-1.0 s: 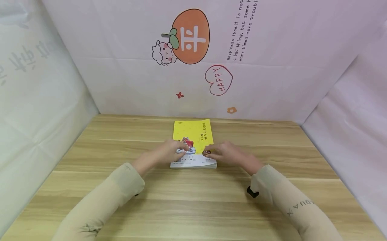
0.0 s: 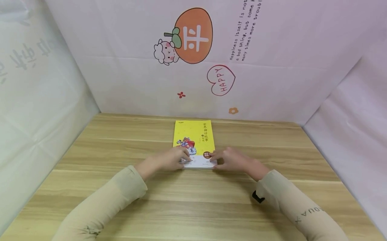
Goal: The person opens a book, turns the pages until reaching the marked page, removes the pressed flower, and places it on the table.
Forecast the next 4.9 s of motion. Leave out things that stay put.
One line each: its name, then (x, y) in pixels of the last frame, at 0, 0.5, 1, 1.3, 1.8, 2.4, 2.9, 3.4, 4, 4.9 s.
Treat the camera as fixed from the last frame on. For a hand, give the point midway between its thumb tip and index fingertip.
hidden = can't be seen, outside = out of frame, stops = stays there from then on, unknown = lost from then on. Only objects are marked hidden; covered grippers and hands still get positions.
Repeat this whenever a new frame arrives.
left hand: (191, 164) (191, 165) (191, 165) (191, 164) (191, 164) (197, 164) (206, 160) (211, 158) (211, 156) (205, 146)
right hand: (215, 166) (215, 166) (216, 166) (215, 166) (215, 163) (213, 156) (213, 154) (214, 154) (219, 152) (216, 167)

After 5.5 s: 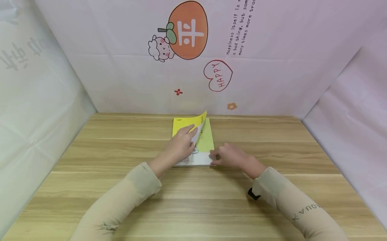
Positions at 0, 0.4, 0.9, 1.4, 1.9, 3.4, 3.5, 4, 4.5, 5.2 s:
yellow paperback book: (192, 141) (192, 141) (192, 141) (192, 140) (189, 139) (178, 140) (177, 140) stops
left hand: (199, 136) (196, 135) (193, 135) (186, 131) (180, 129) (177, 143) (176, 143) (173, 144) unknown

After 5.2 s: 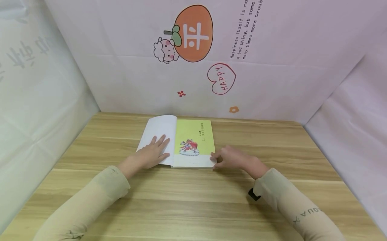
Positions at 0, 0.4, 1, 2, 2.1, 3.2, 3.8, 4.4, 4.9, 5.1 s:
right hand: (216, 165) (216, 164) (217, 163) (216, 153) (216, 152) (202, 149) (197, 149) (190, 149) (187, 154) (185, 154)

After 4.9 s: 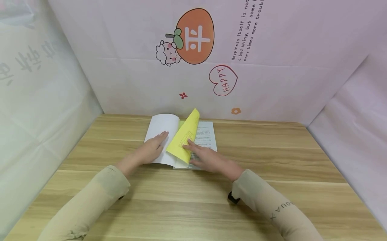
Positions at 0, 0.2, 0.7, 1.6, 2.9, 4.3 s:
left hand: (169, 138) (171, 137) (175, 140) (179, 145) (174, 144) unknown
right hand: (189, 155) (187, 155) (183, 161) (184, 160) (210, 163) (218, 164)

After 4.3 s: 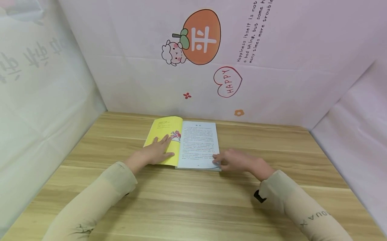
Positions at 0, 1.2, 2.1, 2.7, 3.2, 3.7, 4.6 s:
right hand: (221, 165) (216, 151) (204, 146) (199, 155) (195, 157) (193, 160) (188, 156)

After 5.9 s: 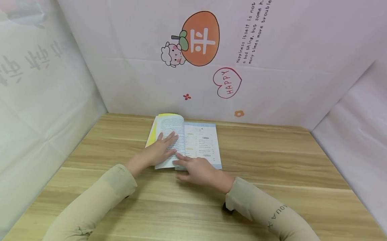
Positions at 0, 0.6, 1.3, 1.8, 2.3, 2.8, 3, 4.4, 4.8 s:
right hand: (178, 170) (180, 170) (200, 167) (209, 167) (212, 167) (217, 166) (218, 166) (204, 154) (197, 155)

